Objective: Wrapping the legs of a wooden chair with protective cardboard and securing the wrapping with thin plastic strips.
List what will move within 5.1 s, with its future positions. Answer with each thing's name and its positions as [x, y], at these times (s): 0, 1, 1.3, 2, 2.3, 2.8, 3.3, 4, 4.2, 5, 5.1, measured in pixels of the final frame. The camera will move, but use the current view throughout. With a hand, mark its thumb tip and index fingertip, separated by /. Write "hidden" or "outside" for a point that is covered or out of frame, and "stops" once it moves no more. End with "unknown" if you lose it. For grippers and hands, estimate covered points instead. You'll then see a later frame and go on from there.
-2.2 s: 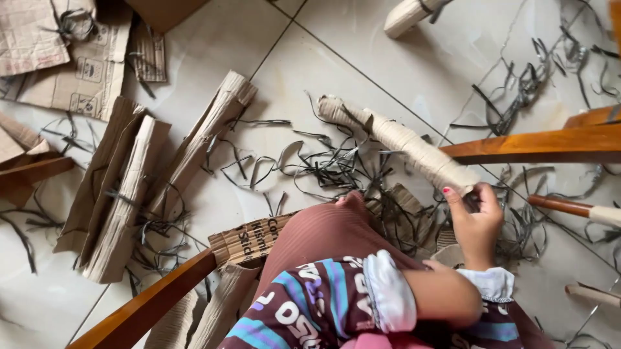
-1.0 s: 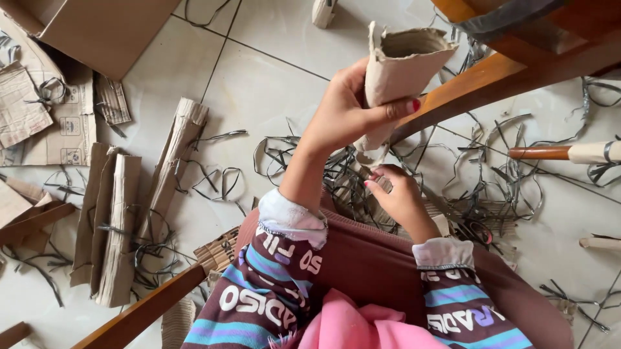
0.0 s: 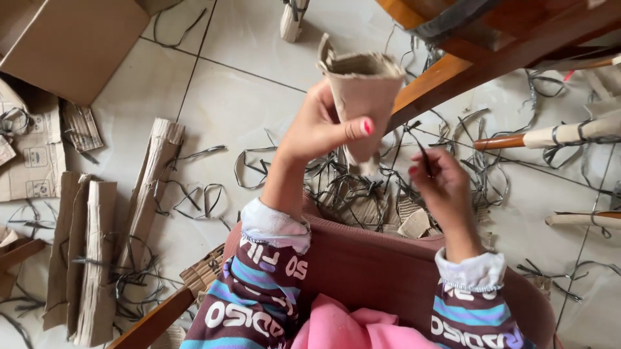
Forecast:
rolled cardboard sleeve: [363, 109] [437, 125] [434, 132] [441, 91] [444, 87] [447, 85] [440, 83] [439, 85] [439, 88] [455, 81] [455, 81]
thin dark plastic strip: [421, 150] [429, 168] [442, 185] [433, 115] [447, 113] [475, 149] [487, 125] [481, 103] [435, 91] [471, 99] [473, 111]
left hand: [376, 131]/[374, 98] [436, 123]/[429, 68] [425, 113]/[435, 62] [422, 78]/[420, 54] [449, 98]/[433, 64] [451, 97]/[433, 60] [450, 94]/[430, 57] [436, 72]/[438, 39] [435, 74]/[436, 58] [462, 95]/[468, 87] [464, 93]/[468, 84]
right hand: [408, 167]/[413, 157] [401, 149]/[415, 144] [416, 153]/[432, 153] [445, 105]/[459, 110] [452, 95]/[447, 92] [512, 134]/[511, 112] [485, 96]/[490, 79] [447, 74]/[474, 43] [448, 72]/[475, 50] [483, 111]/[481, 93] [481, 122]/[480, 102]

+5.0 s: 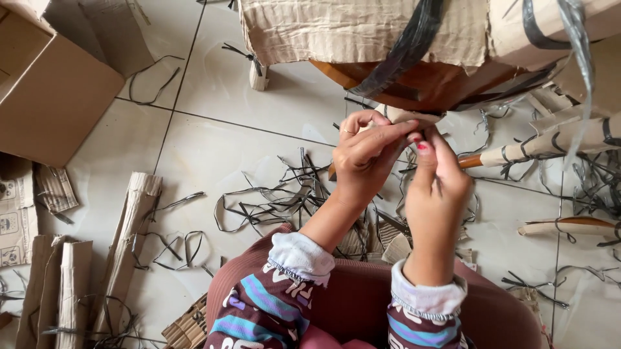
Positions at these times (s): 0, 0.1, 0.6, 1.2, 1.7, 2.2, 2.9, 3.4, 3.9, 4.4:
thin dark plastic strip: [417, 136] [421, 146] [423, 153] [418, 143] [410, 138] [396, 132] [393, 124] [394, 122] [395, 126] [389, 134]
left hand: [409, 133]/[412, 127] [411, 131]/[412, 125] [417, 140]/[429, 140] [414, 136]/[413, 137] [401, 140]/[406, 108] [402, 130]/[400, 133] [349, 92]/[358, 98] [344, 95]/[359, 97] [386, 121]/[386, 117] [390, 131]/[391, 127]
right hand: [430, 145]/[426, 129] [430, 155]/[425, 139] [415, 172]/[405, 162] [421, 141]/[421, 147] [430, 137]/[414, 144] [415, 146]/[414, 145] [407, 142]/[403, 158] [416, 132]/[416, 146] [415, 133]/[413, 146] [388, 144]/[386, 156]

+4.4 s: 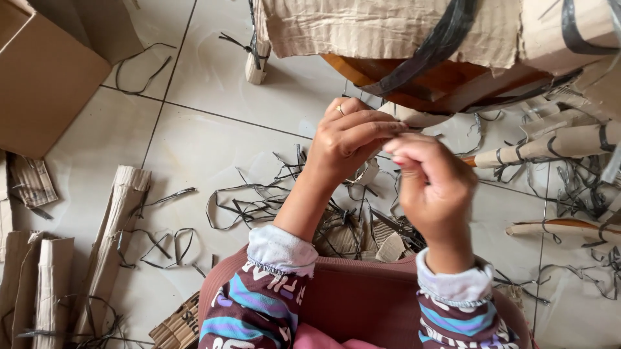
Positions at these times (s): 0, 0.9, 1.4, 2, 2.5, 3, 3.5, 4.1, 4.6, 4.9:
thin dark plastic strip: [398, 134] [397, 127] [396, 129] [397, 121] [392, 122] [391, 119] [393, 117] [393, 120] stops
left hand: [399, 131]/[399, 127] [395, 127]/[389, 123] [400, 137]/[396, 129] [394, 130]/[391, 115] [388, 130]/[372, 117] [383, 124]/[373, 130] [386, 127]/[371, 134] [388, 127]/[368, 124] [393, 132]/[369, 99] [384, 133]/[374, 112]
right hand: [397, 145]/[394, 157] [398, 124]/[404, 128] [395, 121]/[394, 127] [394, 123]/[395, 129] [404, 124]/[396, 127] [403, 124]/[395, 124] [404, 122]/[395, 124] [405, 124]/[401, 127] [399, 130]/[400, 135] [399, 133]/[404, 137]

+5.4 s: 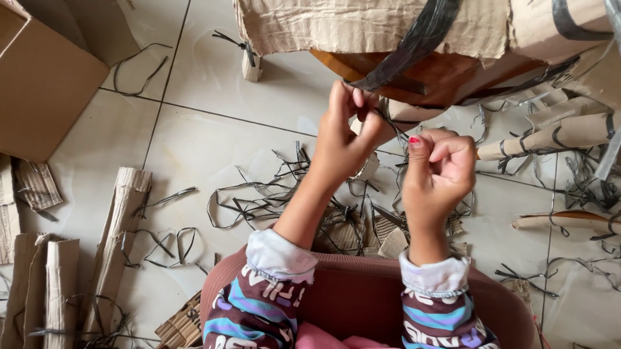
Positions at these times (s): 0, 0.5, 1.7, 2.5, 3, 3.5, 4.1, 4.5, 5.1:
thin dark plastic strip: [394, 126] [412, 118] stops
thin dark plastic strip: hidden hidden [316, 189] [418, 155] [351, 95] [385, 152] [395, 154] [398, 151] [389, 161]
left hand: [371, 112]/[362, 107] [323, 154]/[326, 141] [311, 157]/[312, 144] [347, 134]/[347, 125] [356, 92]/[370, 92] [376, 139]/[373, 137] [388, 148]/[393, 149] [393, 153]/[388, 154] [395, 158]/[393, 160]
right hand: [420, 131]/[434, 160] [371, 187]/[367, 169] [316, 184]/[319, 182] [426, 136]/[427, 134] [403, 121]/[398, 121] [402, 154]/[397, 151] [392, 161]/[386, 160] [411, 151]/[413, 135] [392, 152]/[387, 153]

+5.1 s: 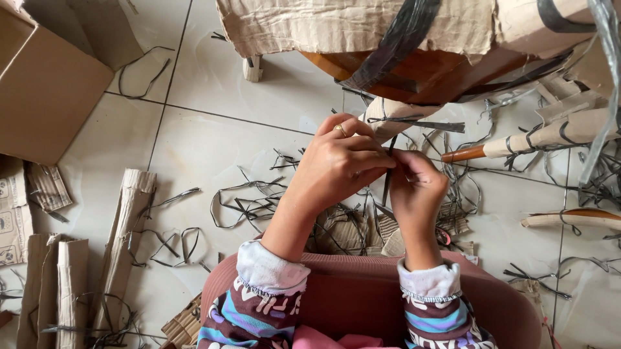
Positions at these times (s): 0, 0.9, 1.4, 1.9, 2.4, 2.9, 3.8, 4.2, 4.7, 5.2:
thin dark plastic strip: [389, 165] [383, 155] [354, 141] [374, 129] [381, 137] [372, 147] [380, 128] [377, 130] [375, 135] [373, 134]
left hand: [393, 162]/[391, 164] [385, 146]/[379, 144] [340, 95]/[343, 111] [340, 96]/[343, 106] [377, 136]/[371, 135] [376, 134]/[376, 136] [379, 133]/[377, 137] [378, 132]/[376, 135] [369, 149]/[364, 121] [365, 144]/[353, 109]
right hand: [393, 155]/[387, 156] [398, 158]/[383, 170] [364, 168]/[364, 180] [400, 145]/[394, 162] [404, 158]/[395, 170] [364, 157]/[355, 158] [385, 139]/[379, 143] [386, 137]/[380, 143] [388, 135]/[380, 138] [377, 140]/[377, 143]

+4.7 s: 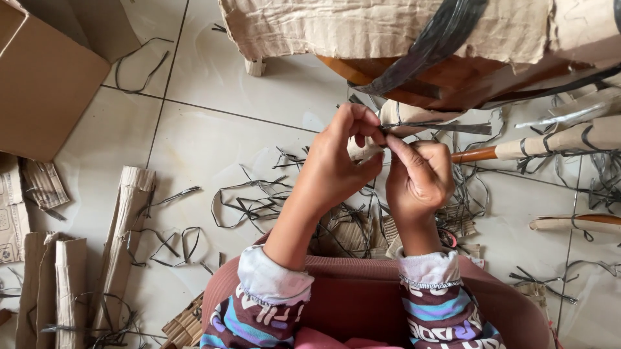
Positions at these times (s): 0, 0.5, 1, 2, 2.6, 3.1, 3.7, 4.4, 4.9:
rolled cardboard sleeve: [396, 122] [396, 122] [396, 122] [384, 124] stops
thin dark plastic strip: hidden hidden hidden hidden hidden [356, 183] [382, 189] [366, 109] [378, 166]
left hand: [378, 153]/[374, 124] [374, 148]/[361, 110] [370, 155]/[355, 120] [348, 182]/[360, 168] [340, 156]/[333, 145] [326, 157]/[323, 129] [320, 162]/[318, 141] [340, 99]/[356, 93] [367, 153]/[371, 148]
right hand: [399, 139]/[390, 142] [386, 144]/[387, 146] [376, 149]/[378, 150] [376, 184]/[370, 167] [370, 167]/[379, 155] [357, 190]/[352, 179] [404, 194]/[403, 197] [408, 133]/[404, 143] [380, 163]/[378, 166]

